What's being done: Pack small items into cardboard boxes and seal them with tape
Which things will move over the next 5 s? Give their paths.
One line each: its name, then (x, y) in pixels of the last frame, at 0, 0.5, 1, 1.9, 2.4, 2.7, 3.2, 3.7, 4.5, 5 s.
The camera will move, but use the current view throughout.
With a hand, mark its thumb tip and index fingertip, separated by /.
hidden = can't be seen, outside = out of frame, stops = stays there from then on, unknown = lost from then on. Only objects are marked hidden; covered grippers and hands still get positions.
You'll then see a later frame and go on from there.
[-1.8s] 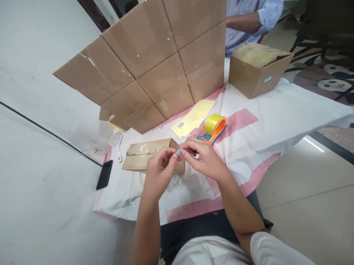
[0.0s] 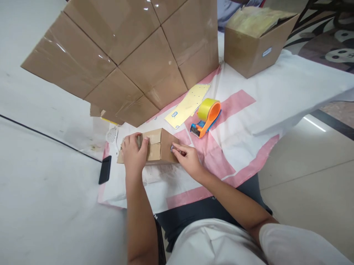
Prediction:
small brown cardboard box: (152, 147) (152, 147) (151, 146) (149, 146) (149, 147) (148, 147) (149, 147) (148, 151) (311, 65) (266, 48)
left hand: (146, 138)/(142, 135) (145, 138)/(142, 135) (146, 139)/(143, 135) (142, 139)/(138, 135) (144, 139)/(140, 137) (143, 139)/(140, 136) (143, 140)/(140, 137) (142, 143)/(140, 138) (147, 166)/(149, 165) (148, 167)/(150, 167)
right hand: (174, 150)/(170, 145) (174, 149)/(177, 145) (172, 151)/(168, 151) (174, 152)/(166, 146) (175, 153)/(166, 147) (172, 157)/(166, 152) (175, 156)/(167, 151) (164, 171)/(169, 131) (296, 109)/outside (259, 80)/(334, 29)

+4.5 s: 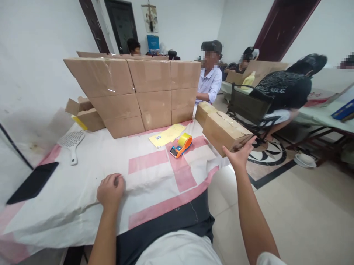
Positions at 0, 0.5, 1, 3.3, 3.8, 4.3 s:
small brown cardboard box: (226, 132) (213, 121) (208, 116) stops
long cardboard box with glossy taped flaps: hidden hidden hidden (145, 154) (137, 155) (125, 157)
yellow snack box: (80, 123) (80, 123) (80, 123) (80, 123) (94, 129) (122, 141)
left hand: (120, 176)/(121, 177) (121, 177)/(122, 178) (123, 176)/(123, 176) (74, 125)/(56, 122) unknown
right hand: (222, 148)/(255, 137) (210, 133)/(231, 124) (208, 126)/(221, 120) unknown

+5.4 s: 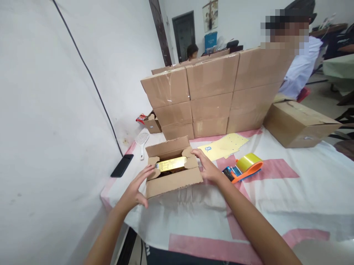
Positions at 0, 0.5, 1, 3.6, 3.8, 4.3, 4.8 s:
long cardboard box with glossy taped flaps: (173, 170) (176, 160) stops
orange and blue tape dispenser with yellow tape: (244, 169) (244, 169) (244, 169) (242, 183) (252, 187) (267, 186) (277, 187)
left hand: (147, 208)/(153, 169) (158, 167)/(156, 159) (182, 166)/(181, 154) (229, 203)/(221, 213) (237, 208)/(235, 216) (236, 206)/(232, 218) (225, 189)/(224, 194)
right hand: (192, 173)/(190, 153) (193, 168)/(199, 139) (194, 167)/(193, 145) (262, 169)/(255, 176) (275, 173)/(269, 180) (297, 181)/(283, 187) (315, 183)/(288, 185)

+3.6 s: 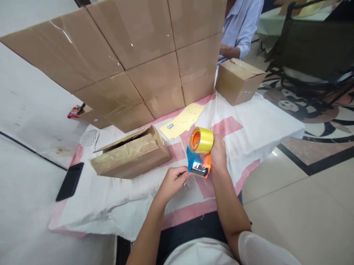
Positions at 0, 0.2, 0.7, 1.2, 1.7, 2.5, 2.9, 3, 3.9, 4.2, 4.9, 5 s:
orange and blue tape dispenser with yellow tape: (200, 150) (209, 151) (219, 146) (227, 143) (205, 140) (204, 136) stops
left hand: (192, 172)/(188, 183) (198, 175)/(199, 182) (197, 174)/(196, 184) (187, 161)/(189, 165) (184, 160)/(184, 160) (171, 168)/(163, 159) (130, 157)/(113, 141) (132, 158)/(120, 142) (136, 163)/(126, 146) (136, 161)/(111, 143) (131, 164)/(132, 153) (129, 164)/(132, 154)
right hand: (214, 132)/(210, 140) (224, 131)/(220, 140) (239, 133)/(230, 142) (250, 131)/(234, 138) (213, 128)/(207, 139) (181, 155)/(181, 161) (155, 164)/(161, 168) (127, 161)/(141, 167) (122, 138)/(127, 140) (82, 132)/(106, 136) (125, 142)/(130, 144) (125, 142)/(130, 141)

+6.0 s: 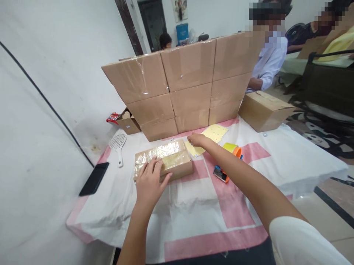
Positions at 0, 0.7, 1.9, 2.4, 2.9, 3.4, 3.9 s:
blue-bordered label sticker: hidden hidden (192, 133) (197, 146) (201, 147) stops
left hand: (167, 171)/(164, 165) (167, 172)/(164, 164) (172, 163)/(170, 160) (191, 146)/(192, 148) (195, 147)/(196, 147) (195, 154)/(198, 156) (194, 159)/(199, 161)
right hand: (194, 145)/(189, 143) (195, 143)/(191, 142) (191, 132)/(190, 133) (201, 144)/(196, 143) (205, 146)/(206, 151) stops

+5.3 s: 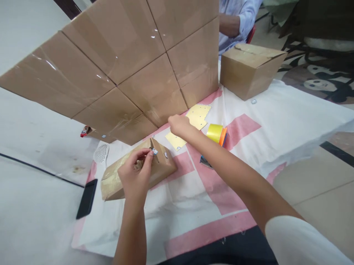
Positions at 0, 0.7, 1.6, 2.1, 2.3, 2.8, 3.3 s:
long cardboard box with glossy taped flaps: (138, 170) (138, 170) (137, 169) (137, 171) (136, 170) (145, 179) hidden
left hand: (151, 151)/(150, 151) (155, 141)/(154, 141) (152, 142)/(148, 139) (158, 147)/(157, 142) (157, 152)/(159, 144) (129, 213)/(132, 209) (139, 205)/(140, 194)
right hand: (175, 127)/(171, 126) (176, 135)/(173, 134) (170, 147)/(168, 150) (168, 157)/(162, 156) (168, 170)/(159, 151) unknown

